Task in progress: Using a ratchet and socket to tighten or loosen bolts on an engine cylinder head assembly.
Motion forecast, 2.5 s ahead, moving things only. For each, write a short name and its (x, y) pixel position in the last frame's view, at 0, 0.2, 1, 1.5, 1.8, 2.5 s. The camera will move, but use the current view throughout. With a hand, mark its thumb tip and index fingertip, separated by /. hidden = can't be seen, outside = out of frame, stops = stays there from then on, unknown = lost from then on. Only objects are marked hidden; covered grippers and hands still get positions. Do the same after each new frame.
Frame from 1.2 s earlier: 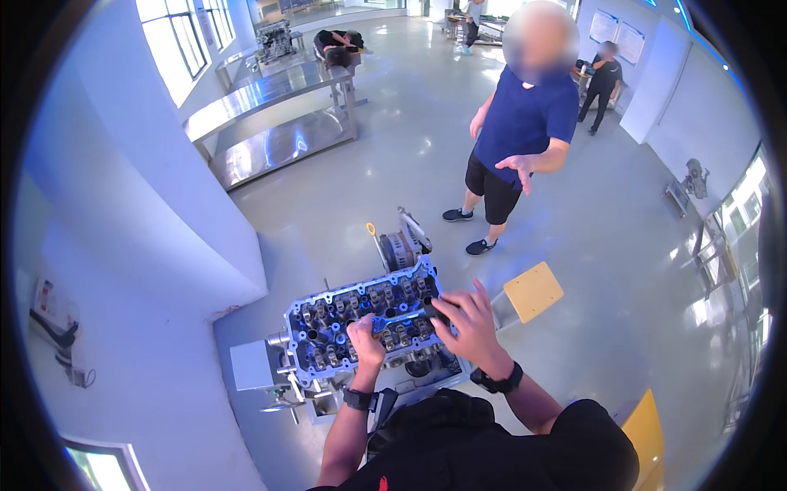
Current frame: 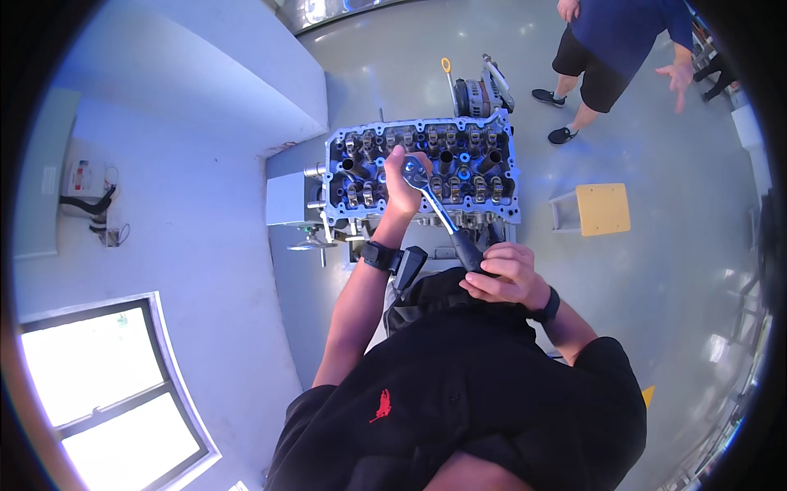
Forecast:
chrome ratchet wrench with black grip and socket: (444, 218) (465, 162) (464, 207) (469, 160) (461, 182) (469, 165)
left hand: (393, 146)/(412, 179) (399, 139)/(414, 170) (409, 133)/(423, 171) (401, 135)/(404, 177) (388, 134)/(410, 167) (408, 133)/(423, 168)
right hand: (466, 279)/(474, 278) (508, 170)/(516, 160) (497, 258)/(504, 255) (527, 167)/(523, 159) (507, 217)/(507, 216) (532, 167)/(526, 161)

